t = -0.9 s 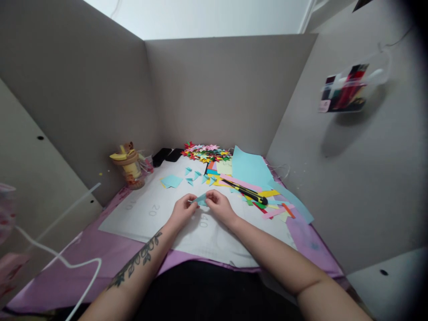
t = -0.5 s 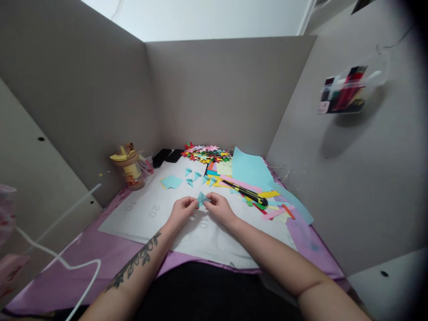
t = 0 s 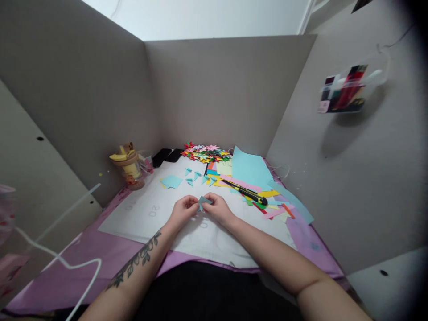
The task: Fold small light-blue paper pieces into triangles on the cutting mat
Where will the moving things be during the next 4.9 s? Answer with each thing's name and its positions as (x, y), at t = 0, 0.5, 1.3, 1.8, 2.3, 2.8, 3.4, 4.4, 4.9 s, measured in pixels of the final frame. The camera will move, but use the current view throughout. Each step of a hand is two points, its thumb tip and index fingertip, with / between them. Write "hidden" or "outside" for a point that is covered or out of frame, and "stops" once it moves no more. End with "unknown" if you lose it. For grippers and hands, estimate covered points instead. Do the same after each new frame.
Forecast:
left hand: (199, 205)/(199, 204) (195, 205)/(198, 204) (200, 204)/(198, 202) (193, 197)/(193, 200) (195, 202)/(197, 200) (195, 202)/(198, 201) (196, 201)/(197, 200) (199, 204)/(201, 202) (200, 205)/(202, 206)
right hand: (204, 205)/(203, 204) (206, 205)/(203, 202) (204, 204)/(202, 206) (210, 198)/(210, 200) (206, 202)/(203, 192) (211, 203)/(201, 198) (211, 191)/(208, 197) (205, 201)/(203, 202) (206, 205)/(204, 207)

